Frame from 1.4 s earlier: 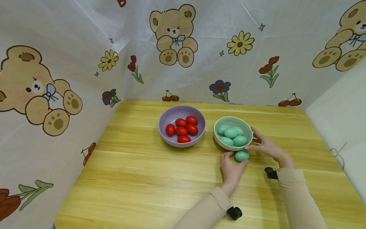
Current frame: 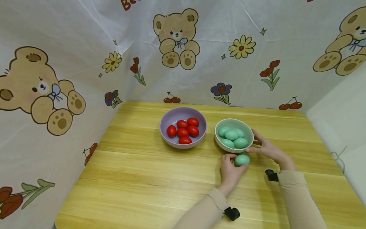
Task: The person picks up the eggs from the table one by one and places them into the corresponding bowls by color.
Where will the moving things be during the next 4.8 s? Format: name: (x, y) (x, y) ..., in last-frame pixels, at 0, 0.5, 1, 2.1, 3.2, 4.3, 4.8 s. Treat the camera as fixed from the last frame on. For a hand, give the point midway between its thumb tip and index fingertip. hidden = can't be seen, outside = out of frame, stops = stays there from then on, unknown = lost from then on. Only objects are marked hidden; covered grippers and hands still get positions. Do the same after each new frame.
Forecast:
mint green egg: (242, 160) (236, 162) (231, 151) (230, 138) (233, 142) (234, 145) (234, 145)
left hand: (246, 161) (239, 162) (234, 152) (235, 138) (238, 142) (237, 143) (237, 140)

